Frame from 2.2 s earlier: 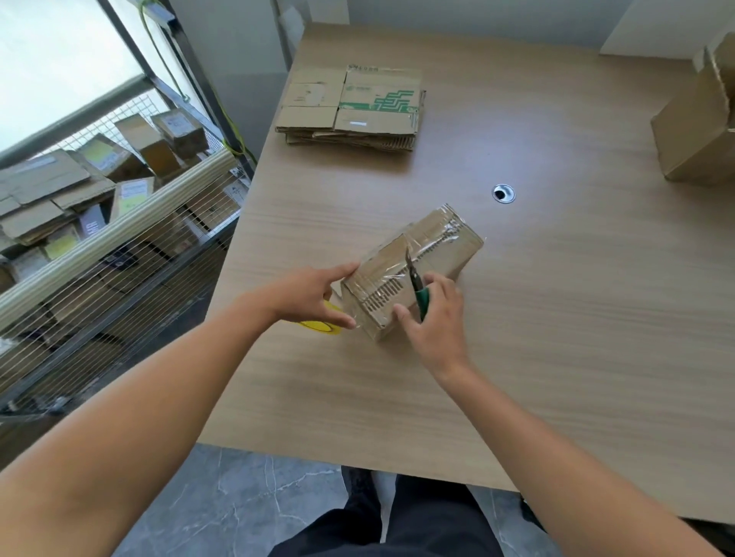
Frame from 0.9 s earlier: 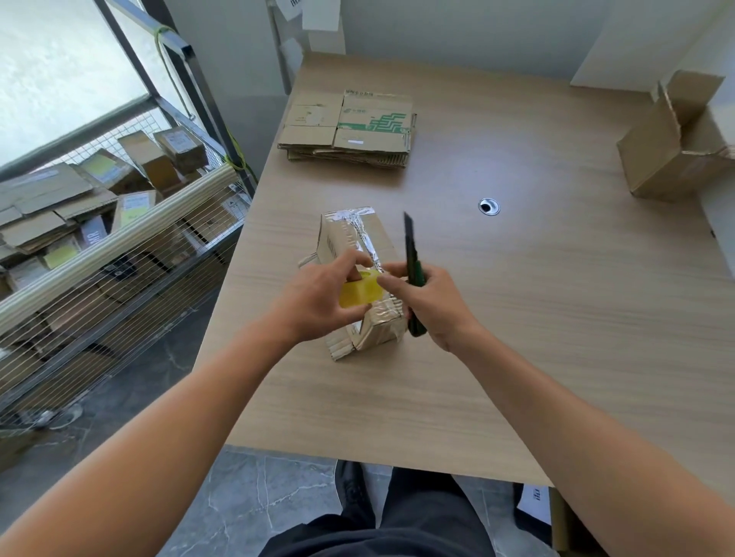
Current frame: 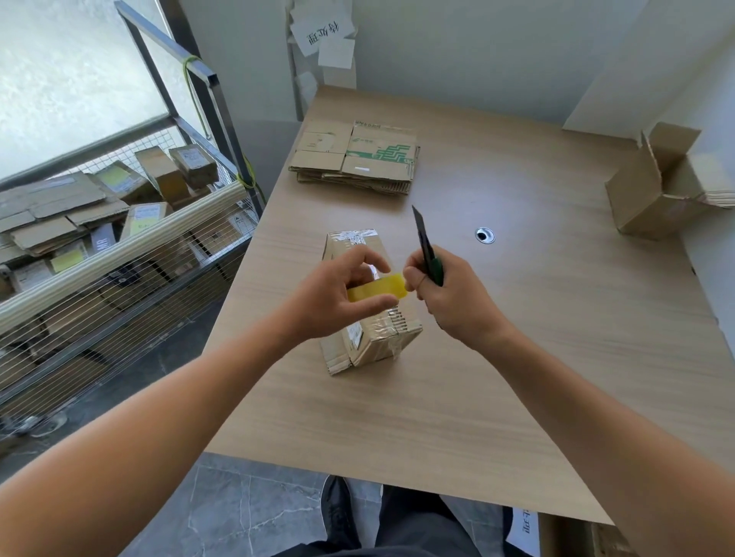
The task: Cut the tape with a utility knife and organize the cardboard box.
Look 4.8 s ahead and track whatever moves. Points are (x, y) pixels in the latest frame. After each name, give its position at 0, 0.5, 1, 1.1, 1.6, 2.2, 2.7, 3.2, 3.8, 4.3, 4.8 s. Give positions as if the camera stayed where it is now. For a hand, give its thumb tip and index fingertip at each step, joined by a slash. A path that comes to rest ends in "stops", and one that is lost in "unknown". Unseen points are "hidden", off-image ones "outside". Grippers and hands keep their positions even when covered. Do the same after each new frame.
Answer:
long cardboard box with white label: (365, 310) (365, 310) (365, 310) (371, 290) (368, 289) (355, 287) (347, 285) (353, 288) (356, 290) (356, 290) (369, 286)
yellow tape roll: (377, 289) (320, 360) (350, 344) (353, 344) (350, 342) (342, 343) (321, 356) (321, 343) (322, 344) (300, 319) (349, 310)
green utility knife: (431, 255) (460, 312) (432, 324) (425, 333) (409, 334) (425, 309) (385, 337) (377, 387) (374, 383) (401, 419) (404, 326)
left hand: (393, 302)/(383, 274) (355, 327)/(347, 340) (354, 343)/(360, 303) (353, 344)/(362, 307) (352, 342)/(361, 305) (361, 339)/(364, 303) (342, 343)/(353, 308) (342, 339)/(358, 306) (341, 342)/(335, 339) (331, 322)/(315, 311) (368, 338)/(356, 298)
right hand: (406, 273)/(408, 277) (443, 315)/(444, 319) (414, 322)/(415, 322) (409, 328)/(408, 321) (397, 340)/(403, 322) (395, 316)/(414, 315) (363, 341)/(371, 336) (354, 362)/(356, 376) (351, 364)/(354, 373) (363, 414)/(379, 416) (383, 337)/(406, 324)

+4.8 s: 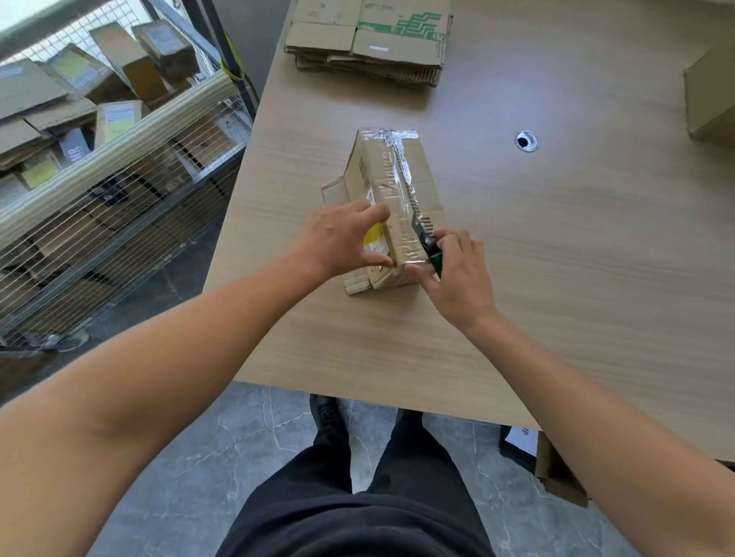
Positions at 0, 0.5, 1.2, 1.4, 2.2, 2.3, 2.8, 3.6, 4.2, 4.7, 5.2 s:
long cardboard box with white label: (393, 204) (391, 204) (397, 200) (397, 200) (397, 200) (397, 200) (397, 200) (405, 195) (413, 153) (412, 200) (411, 198)
yellow tape roll: (373, 235) (364, 244) (365, 248) (296, 269) (237, 284) (237, 282) (227, 278) (248, 279) stops
green utility knife: (433, 253) (432, 257) (454, 247) (410, 312) (316, 289) (315, 290) (306, 303) (328, 312) stops
left hand: (392, 266)/(377, 219) (386, 279)/(369, 232) (391, 255)/(366, 239) (307, 264)/(303, 258) (269, 303)/(280, 294) (268, 304)/(279, 293) (278, 292)/(283, 277) (426, 260)/(414, 212) (365, 145)/(398, 156) (396, 199)/(377, 166) (416, 224)/(398, 184)
right hand: (409, 265)/(436, 249) (409, 265)/(429, 256) (431, 264)/(451, 248) (403, 329)/(411, 326) (307, 297)/(324, 279) (305, 298)/(323, 282) (309, 295)/(317, 270) (436, 224)/(431, 211) (467, 196)/(460, 151) (418, 204)/(459, 166) (460, 212)/(449, 190)

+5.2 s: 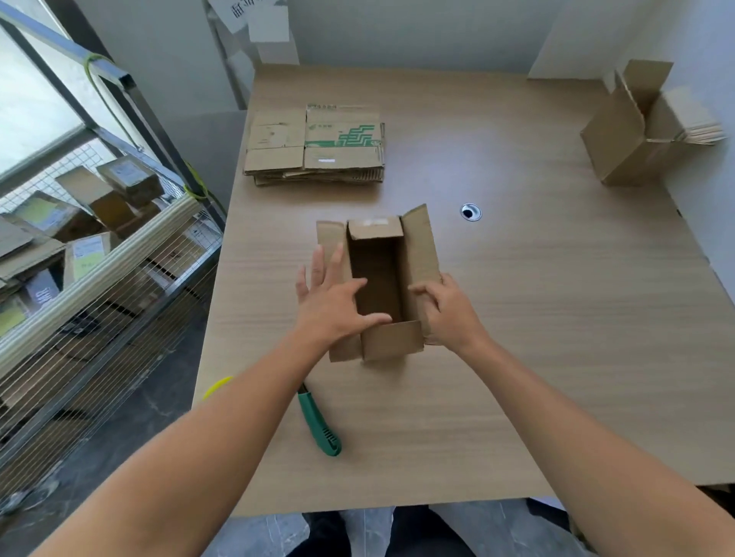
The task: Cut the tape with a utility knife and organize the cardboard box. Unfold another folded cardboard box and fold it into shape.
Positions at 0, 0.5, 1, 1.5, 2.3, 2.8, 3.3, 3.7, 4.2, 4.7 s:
long cardboard box with white label: (380, 285) (390, 308) (384, 306) (471, 264) (669, 214) stops
cardboard box with green print: (314, 139) (314, 139) (314, 139) (314, 139) (314, 139) (314, 139) (321, 156) (406, 277) (437, 341) (439, 346)
left hand: (390, 317)/(367, 280) (400, 346)/(372, 292) (391, 252)/(372, 216) (459, 277)/(446, 235) (673, 191)/(668, 171) (356, 143)/(330, 133) (298, 148)/(260, 148) (378, 270)/(328, 266) (452, 343)/(379, 318) (442, 349)/(388, 322)
right hand: (427, 298)/(413, 280) (410, 366)/(422, 293) (404, 363)/(420, 290) (548, 292)/(563, 267) (716, 194)/(718, 178) (399, 148)/(407, 130) (361, 139)/(372, 130) (466, 270)/(485, 253) (502, 335)/(523, 331) (516, 336)/(526, 336)

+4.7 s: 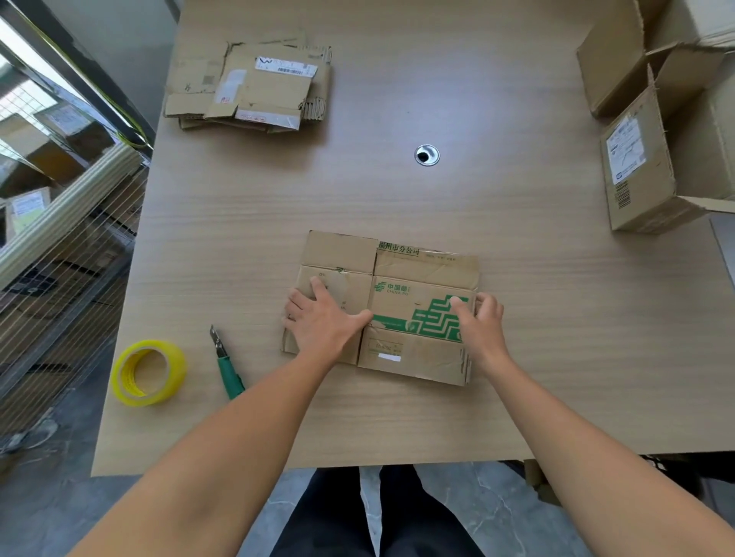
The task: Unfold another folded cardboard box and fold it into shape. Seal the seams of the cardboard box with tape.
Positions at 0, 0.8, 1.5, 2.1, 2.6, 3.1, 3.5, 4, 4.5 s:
yellow tape roll: (148, 372) (148, 372) (148, 372) (148, 372) (148, 372) (148, 372) (148, 372) (148, 372) (206, 288)
cardboard box with green print: (382, 307) (371, 266) (383, 271) (394, 277) (387, 297) (379, 298) (373, 319) (349, 293) (345, 286)
left hand: (370, 312)/(316, 283) (319, 269)/(319, 254) (348, 289)/(357, 282) (372, 239)/(351, 206) (368, 295)/(341, 284) (354, 296)/(349, 288) (353, 316)/(321, 296) (213, 334)/(175, 326) (236, 310)/(224, 311)
right hand: (452, 298)/(469, 297) (434, 287)/(422, 269) (441, 326)/(433, 310) (437, 307)/(487, 239) (437, 285)/(438, 257) (430, 295)/(429, 270) (416, 323)/(425, 294) (337, 325)/(339, 282) (315, 314)/(322, 270)

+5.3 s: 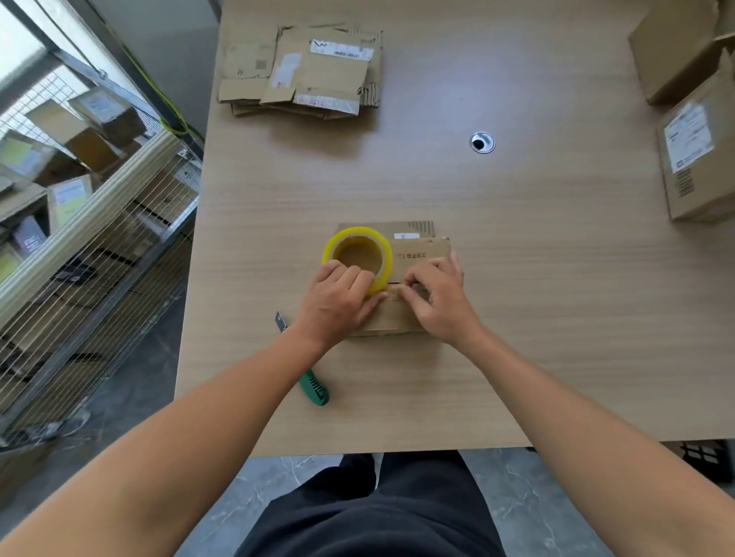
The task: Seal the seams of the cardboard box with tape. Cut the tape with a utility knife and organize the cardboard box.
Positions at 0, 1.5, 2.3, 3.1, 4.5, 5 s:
yellow tape roll: (357, 260) (359, 262) (291, 285) (321, 288) hidden (327, 305)
green utility knife: (305, 373) (305, 373) (305, 373) (305, 373) (378, 320) (370, 350)
cardboard box with green print: (393, 281) (406, 286) (389, 283) (394, 277) (411, 273) (401, 269)
left hand: (381, 282)/(359, 283) (383, 287)/(366, 274) (313, 275)/(287, 280) (341, 286)/(354, 245) (345, 293)/(345, 248) (332, 300)/(332, 256)
right hand: (403, 286)/(410, 288) (476, 260)/(473, 255) (415, 269)/(433, 234) (409, 270)/(419, 220) (370, 305)/(377, 299) (357, 323)/(350, 325)

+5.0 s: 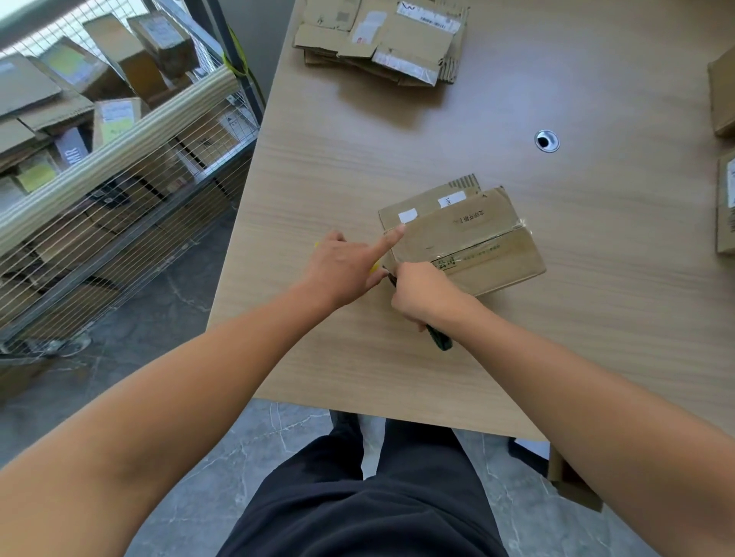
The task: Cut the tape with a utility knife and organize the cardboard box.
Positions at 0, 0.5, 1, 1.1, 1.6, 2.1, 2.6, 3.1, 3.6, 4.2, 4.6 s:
yellow tape roll: (376, 268) (365, 248) (370, 276) (371, 275) (367, 277) (381, 279) (402, 278) (454, 300) (454, 342) (391, 261) (419, 230)
green utility knife: (423, 315) (456, 293) (442, 273) (442, 279) (446, 267) (485, 264) (517, 279) (510, 327) (531, 331) (550, 308) (535, 284)
cardboard box with green print: (465, 243) (469, 231) (470, 225) (469, 227) (471, 223) (479, 210) stops
left hand: (385, 263)/(395, 218) (384, 254)/(387, 207) (382, 262)/(386, 257) (384, 264)/(388, 255) (382, 263)/(388, 249) (394, 266)/(407, 264) (424, 263)/(426, 265) (480, 297)/(482, 296) (482, 323)/(493, 295) (441, 247)/(439, 230) (447, 228)/(435, 220)
right hand: (409, 288)/(401, 290) (444, 295)/(455, 291) (425, 284)/(445, 276) (424, 288)/(445, 279) (433, 273)/(452, 270) (469, 260)/(487, 263) (482, 268)/(504, 279) (476, 303)/(478, 311) (491, 297)/(503, 308) (539, 273)/(541, 289) (527, 258)/(520, 274)

